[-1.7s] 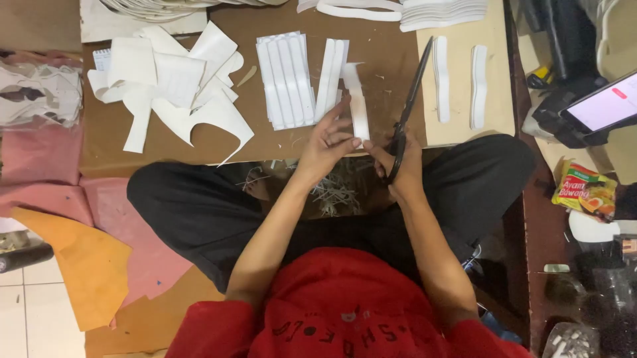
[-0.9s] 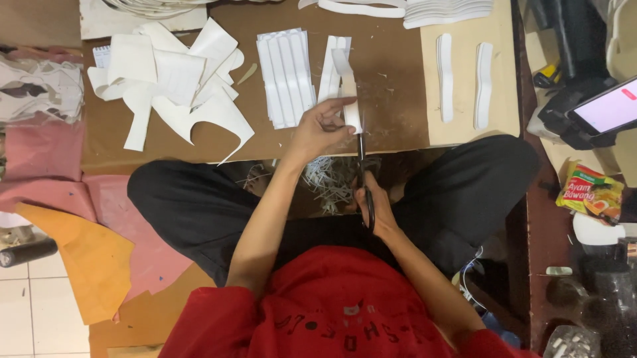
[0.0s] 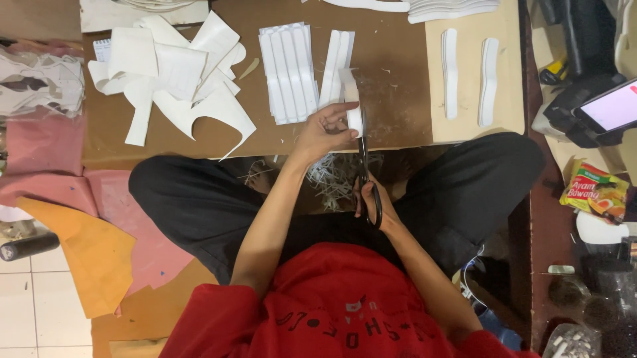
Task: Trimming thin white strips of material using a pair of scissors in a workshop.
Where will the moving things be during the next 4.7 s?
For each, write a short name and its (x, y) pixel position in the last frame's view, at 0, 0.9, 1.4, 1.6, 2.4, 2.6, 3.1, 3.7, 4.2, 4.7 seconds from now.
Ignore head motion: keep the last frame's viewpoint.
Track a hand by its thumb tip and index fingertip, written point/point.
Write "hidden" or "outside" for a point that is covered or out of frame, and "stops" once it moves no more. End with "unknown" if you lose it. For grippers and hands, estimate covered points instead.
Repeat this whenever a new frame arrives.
narrow white strip: (352, 101) (356, 111) (354, 108) (352, 99) (354, 105) (352, 103) (355, 106) (357, 109) (357, 111) (360, 114)
left hand: (357, 133)/(355, 108) (363, 134)/(355, 101) (361, 134)/(353, 94) (362, 130)/(354, 96) (363, 137)/(355, 102) (361, 133)/(353, 98) (363, 138)/(357, 104) (361, 127)/(356, 100) (364, 128)/(356, 99) (366, 126)/(361, 99)

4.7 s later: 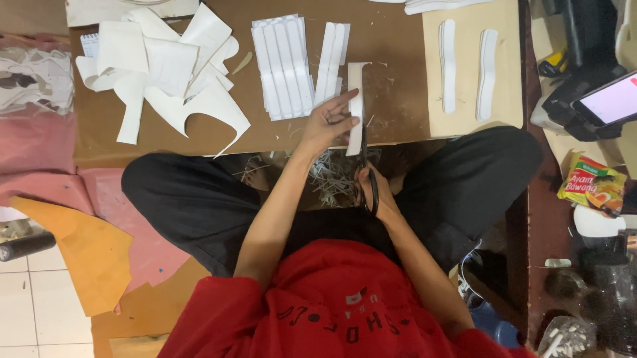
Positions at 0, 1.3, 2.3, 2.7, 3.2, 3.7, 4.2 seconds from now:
large black scissors: (365, 156) (367, 150) (369, 146) (396, 132) (403, 130) (387, 111) (419, 83)
narrow white strip: (355, 108) (357, 128) (359, 134) (360, 128) (353, 154) (345, 116) (368, 95)
left hand: (361, 120)/(356, 92) (360, 115)/(353, 88) (365, 120)/(359, 92) (364, 117)/(366, 94) (368, 115)/(371, 110) (348, 86)/(346, 76) (372, 88)/(373, 85)
right hand: (363, 165)/(354, 181) (364, 155)/(356, 178) (362, 152)/(359, 173) (386, 137)/(381, 156) (395, 133)/(386, 153) (379, 131)/(395, 119) (382, 92)/(394, 99)

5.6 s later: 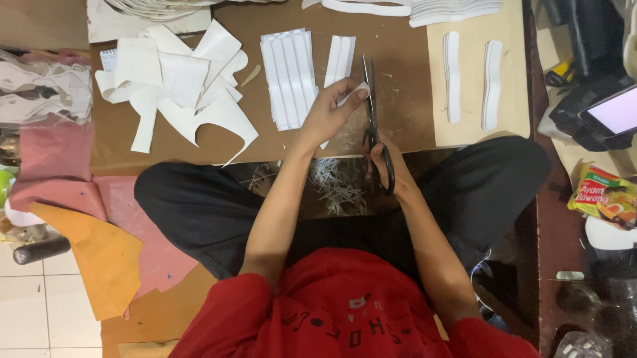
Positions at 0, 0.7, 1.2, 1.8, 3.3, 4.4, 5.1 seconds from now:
large black scissors: (372, 124) (374, 137) (365, 135) (368, 128) (372, 129) (372, 128) (383, 123)
narrow white strip: (348, 99) (319, 119) (338, 68) (333, 77) (359, 79) (357, 62) (357, 82)
left hand: (365, 89)/(369, 90) (362, 95)/(358, 99) (349, 88)/(338, 72) (359, 95)/(345, 86) (366, 100)/(360, 64) (367, 96)/(359, 58) (359, 87)/(352, 57)
right hand: (376, 144)/(358, 150) (383, 156)/(375, 173) (376, 148)/(352, 172) (371, 147)/(348, 158) (376, 150)/(367, 165) (371, 145)/(367, 168) (363, 141)/(368, 140)

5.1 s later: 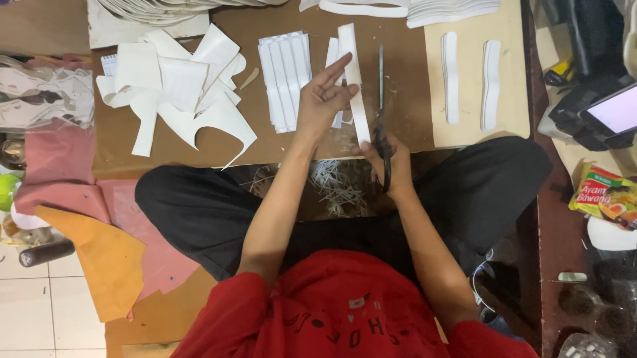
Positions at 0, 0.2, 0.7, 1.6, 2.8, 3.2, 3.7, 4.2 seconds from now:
narrow white strip: (354, 85) (350, 79) (361, 93) (369, 110) (359, 115) (343, 117) (357, 118) (360, 124)
left hand: (356, 89)/(349, 59) (354, 84)/(343, 50) (364, 101)/(358, 67) (371, 98)/(366, 65) (367, 92)/(360, 71) (355, 83)/(357, 84) (366, 91)/(369, 93) (368, 91)/(372, 94)
right hand: (362, 142)/(366, 142) (368, 146)/(355, 153) (370, 144)/(359, 133) (376, 144)/(372, 161) (370, 139)/(365, 161) (367, 143)/(358, 138) (375, 145)/(359, 137) (372, 138)/(356, 134)

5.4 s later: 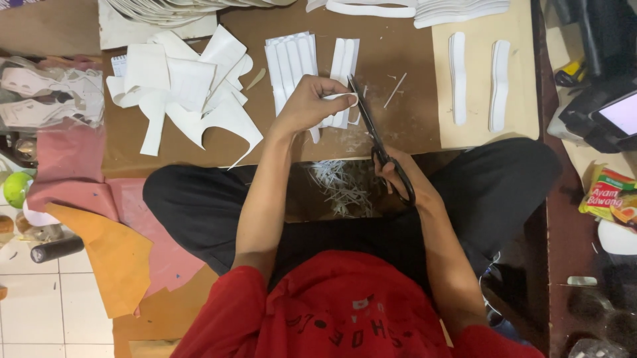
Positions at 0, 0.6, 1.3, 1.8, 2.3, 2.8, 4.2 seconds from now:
large black scissors: (377, 141) (376, 142) (399, 122) (444, 97) (477, 100) (469, 93) (445, 103)
narrow white strip: (326, 104) (325, 102) (354, 114) (409, 96) outside outside outside
left hand: (356, 98)/(357, 97) (353, 97)/(354, 96) (362, 97)/(372, 88) (401, 96)/(397, 96) outside (405, 76)/(393, 64) (367, 100)/(368, 100)
right hand: (386, 163)/(369, 170) (387, 164)/(365, 156) (387, 142)/(392, 150) (409, 100)/(422, 113) (451, 99)/(450, 117) (442, 95)/(442, 112) (421, 114)/(426, 122)

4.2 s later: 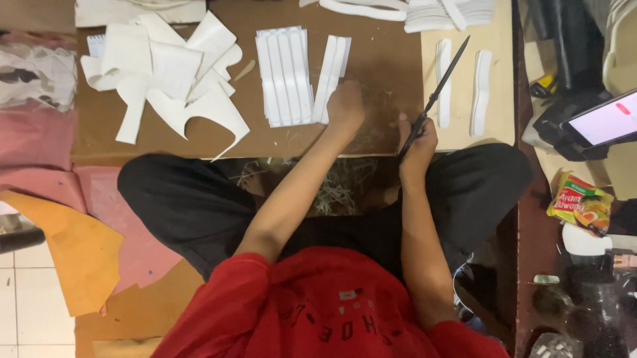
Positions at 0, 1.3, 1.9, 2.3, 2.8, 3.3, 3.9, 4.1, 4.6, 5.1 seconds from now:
large black scissors: (428, 107) (433, 101) (449, 94) (427, 96) (388, 111) (369, 123) (371, 125) stops
notched white sheet with traced lines: (330, 78) (349, 80) (368, 138) (354, 87) (320, 68) (318, 71) (325, 69) (330, 65) (341, 62) (347, 57)
left hand: (354, 101)/(355, 100) (357, 57)/(341, 65) (356, 145)/(365, 138) (359, 103)/(354, 107) (349, 82)/(341, 69) (358, 88)/(350, 74) (362, 91)/(354, 75) (362, 92)/(352, 73) (367, 90)/(362, 62) (368, 91)/(363, 56)
right hand: (406, 117)/(410, 125) (409, 108)/(412, 126) (399, 105)/(417, 107) (376, 115)/(395, 114) (378, 131)/(368, 130) (375, 152)/(349, 144) (374, 152)/(356, 149) (372, 150)/(355, 155) (377, 152)/(355, 149) (381, 153)/(359, 161)

